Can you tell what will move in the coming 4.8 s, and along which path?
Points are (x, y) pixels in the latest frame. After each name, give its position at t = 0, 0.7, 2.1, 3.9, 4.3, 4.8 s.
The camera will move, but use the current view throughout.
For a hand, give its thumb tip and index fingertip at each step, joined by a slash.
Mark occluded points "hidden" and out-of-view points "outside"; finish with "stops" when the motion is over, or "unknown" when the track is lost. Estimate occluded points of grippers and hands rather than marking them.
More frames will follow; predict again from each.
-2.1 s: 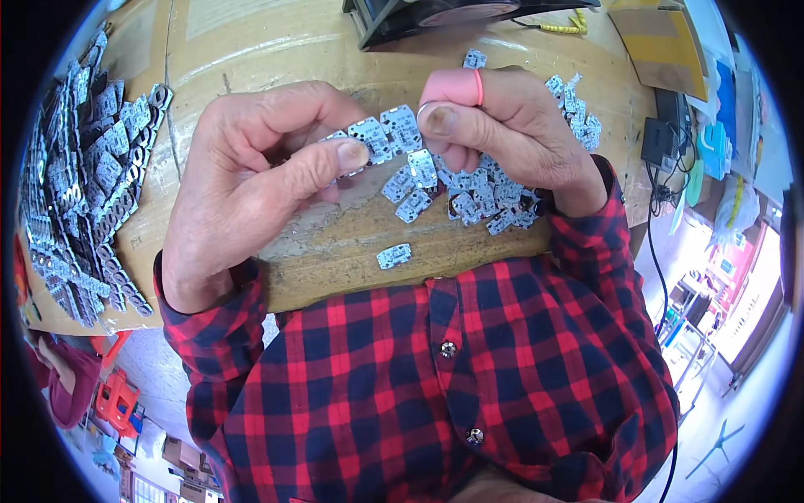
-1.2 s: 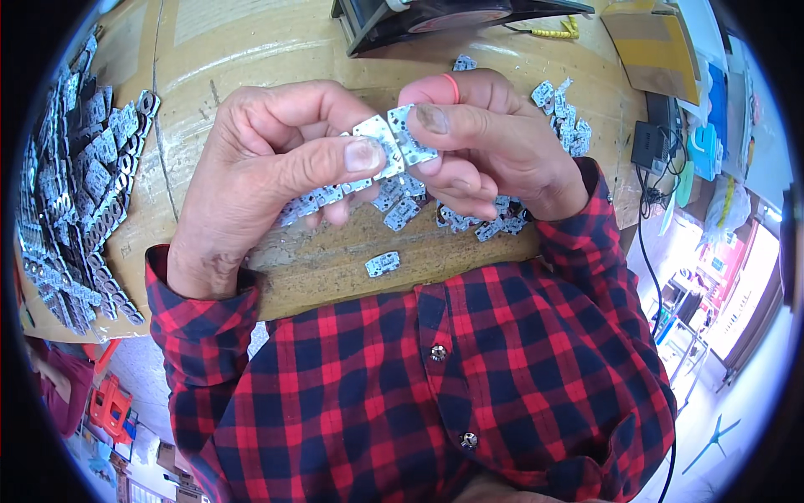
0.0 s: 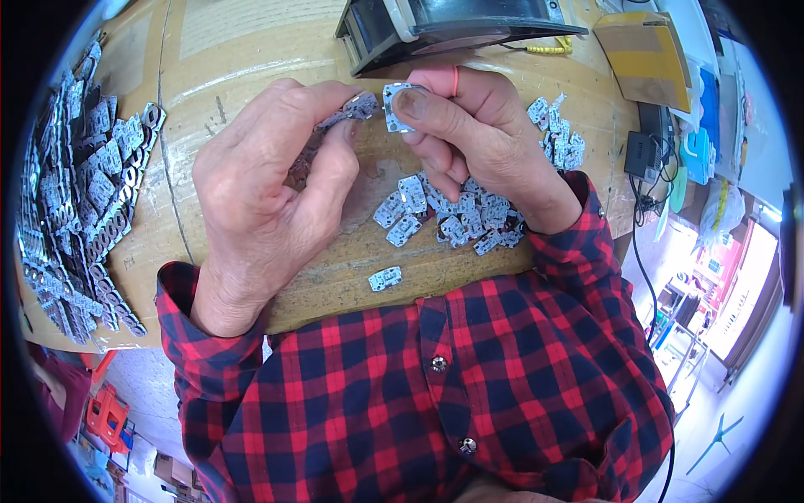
strip of white circuit boards: (327, 124) (328, 131) (342, 140) (350, 166) (341, 156) (351, 142)
small white circuit board: (398, 107) (390, 143) (351, 240) stops
left hand: (336, 127)/(350, 98) (338, 131)/(354, 111) (370, 136)/(367, 92) (377, 176)/(392, 146) (383, 168)/(385, 130) (385, 151)/(371, 140)
right hand: (407, 98)/(407, 138) (399, 143)/(413, 157) (422, 96)/(424, 154) (417, 172)/(430, 180) (417, 148)/(430, 169) (410, 151)/(415, 156)

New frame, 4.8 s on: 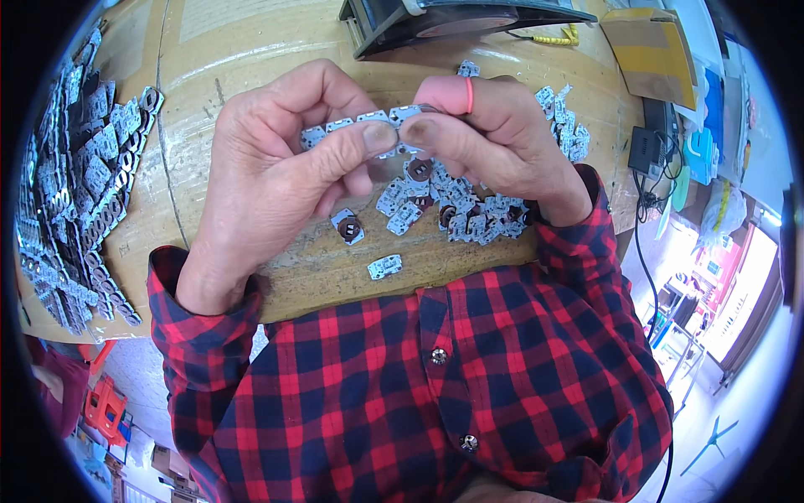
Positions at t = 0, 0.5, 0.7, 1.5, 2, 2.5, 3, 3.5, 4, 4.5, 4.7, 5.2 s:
strip of white circuit boards: (352, 124) (335, 109) (348, 107) (336, 104) (341, 125) (350, 129) (367, 118) (374, 111) (364, 104) (359, 107) (362, 104) (356, 99)
small white circuit board: (406, 114) (404, 94) (403, 98) (412, 86) (404, 105) (410, 153) hidden hidden hidden hidden hidden hidden
small white circuit board: hidden hidden hidden hidden hidden hidden hidden (420, 126) (414, 101) (409, 94) (410, 97) (406, 100)
left hand: (387, 134)/(372, 123) (365, 107)/(357, 96) (360, 113)/(360, 95) (357, 103)/(350, 93) (348, 119)/(358, 100) (368, 147)/(378, 136) (389, 129)/(389, 109) (380, 118)/(378, 110) (366, 117)/(365, 93) (363, 113)/(359, 92) (359, 112)/(359, 93) (355, 106)/(354, 88)
right hand: (412, 134)/(417, 141) (418, 69)/(415, 120) (415, 78)/(415, 127) (419, 71)/(415, 104) (411, 85)/(411, 123) (412, 132)/(425, 163) (411, 126)/(416, 143) (421, 106)/(424, 146) (423, 79)/(409, 114) (416, 72)/(418, 119) (415, 79)/(419, 126) (408, 86)/(415, 126)

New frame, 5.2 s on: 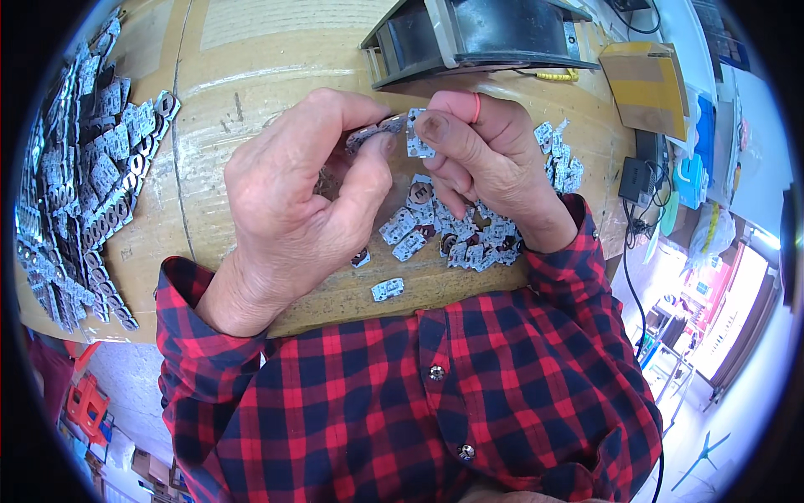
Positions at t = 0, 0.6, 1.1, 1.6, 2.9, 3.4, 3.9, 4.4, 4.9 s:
strip of white circuit boards: (376, 130) (376, 132) (377, 133) (357, 116) (386, 129) (384, 122) (391, 134) hidden hidden
small white circuit board: (420, 133) (428, 129) (423, 136) (415, 161) hidden hidden hidden hidden hidden
left hand: (374, 136)/(374, 119) (378, 140)/(376, 124) (375, 139)/(378, 123) (369, 144)/(376, 129) (392, 138)/(407, 117) (391, 137)/(395, 109) (380, 147)/(391, 122) (399, 148)/(413, 127) (425, 174)/(425, 160)
right hand: (423, 121)/(426, 158) (434, 114)/(429, 144) (430, 121)/(422, 145) (424, 145)/(424, 166) (418, 153)/(420, 140) (443, 103)/(433, 156) (428, 128)/(422, 159) (462, 122)/(441, 126) (468, 138)/(475, 155)

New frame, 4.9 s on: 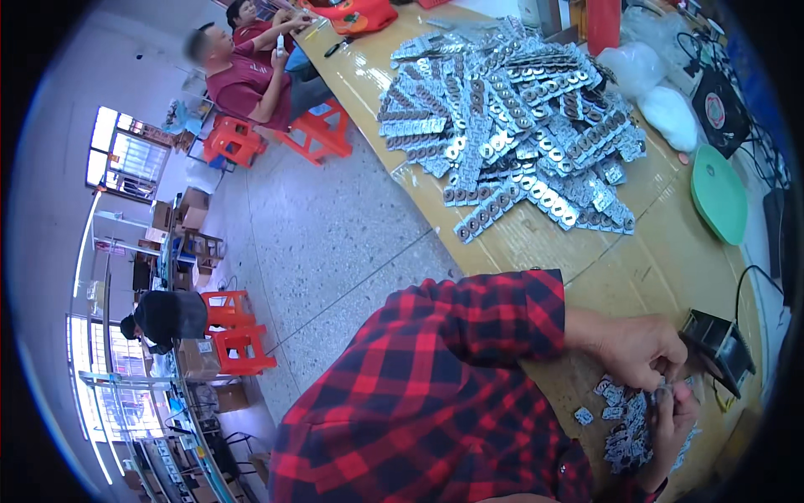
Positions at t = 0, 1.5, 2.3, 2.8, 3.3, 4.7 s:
left hand: (652, 383)/(658, 378) (667, 375)/(668, 374) (663, 365)/(668, 363) (666, 361)/(671, 359) (657, 367)/(676, 351) (622, 452)/(671, 416)
right hand: (668, 390)/(660, 401) (672, 381)/(660, 398) (671, 374)/(652, 391) (674, 368)/(656, 389) (680, 366)/(661, 385) (716, 383)/(704, 385)

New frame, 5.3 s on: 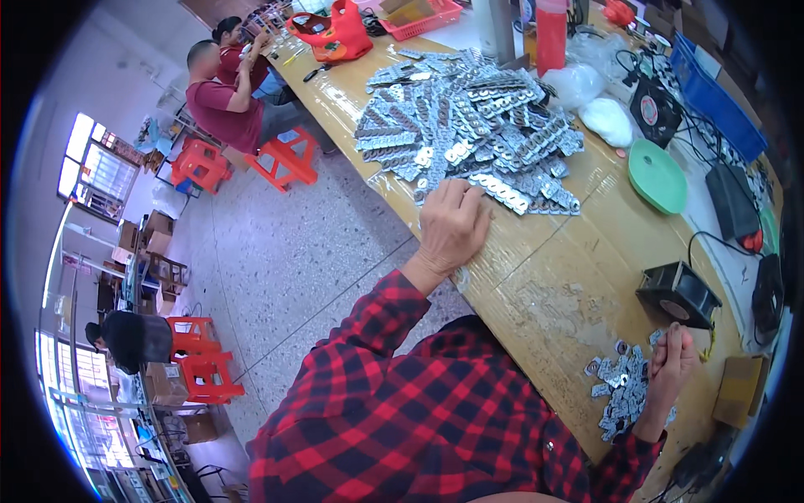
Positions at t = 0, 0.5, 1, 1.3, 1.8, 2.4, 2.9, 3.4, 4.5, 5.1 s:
strip of white circuit boards: (486, 214) (521, 224) (620, 314) (612, 335) (612, 340) (606, 351) (607, 347) (611, 345) (616, 347) (622, 344)
left hand: (483, 209)/(479, 197) (529, 226)/(527, 215) (597, 290)/(606, 270) (593, 345)/(609, 336) (605, 342)/(607, 334) (607, 344)/(602, 348) (611, 342)/(609, 349) (614, 347)/(605, 349) (613, 350)/(605, 341) (613, 348)/(604, 333)
right hand: (678, 327)/(666, 341) (673, 329)/(662, 343) (649, 336)/(637, 354) (632, 341)/(622, 359) (643, 338)/(634, 359) (631, 344)/(625, 365) (635, 344)/(630, 366) (631, 348)/(625, 368) stops

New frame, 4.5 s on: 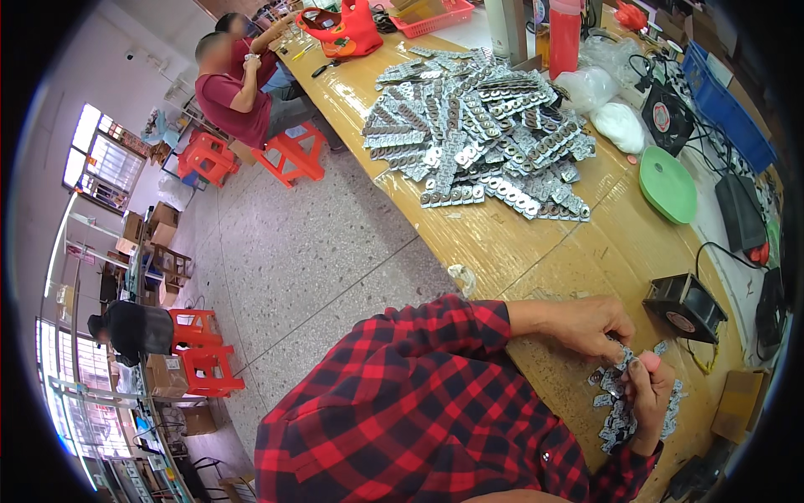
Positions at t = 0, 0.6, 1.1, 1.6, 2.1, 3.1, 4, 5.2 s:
strip of white circuit boards: (621, 357) (626, 354) (618, 342) (609, 328) (627, 310) (626, 299) (627, 304) (629, 307)
small white circuit board: hidden hidden hidden (636, 345) (640, 337) (643, 334) (643, 327) (645, 327)
left hand: (617, 360)/(609, 351) (617, 358)/(609, 342) (629, 361)/(624, 346) (633, 337)/(631, 340) (629, 319)/(638, 317) (633, 332)/(639, 317) (639, 323)/(638, 320) (642, 325)/(641, 322)
right hand: (638, 359)/(629, 379) (632, 360)/(625, 379) (641, 361)/(632, 378) (648, 342)/(630, 367) (649, 336)/(632, 347) (652, 336)/(635, 342) (648, 339)/(627, 347) (641, 340)/(636, 340)

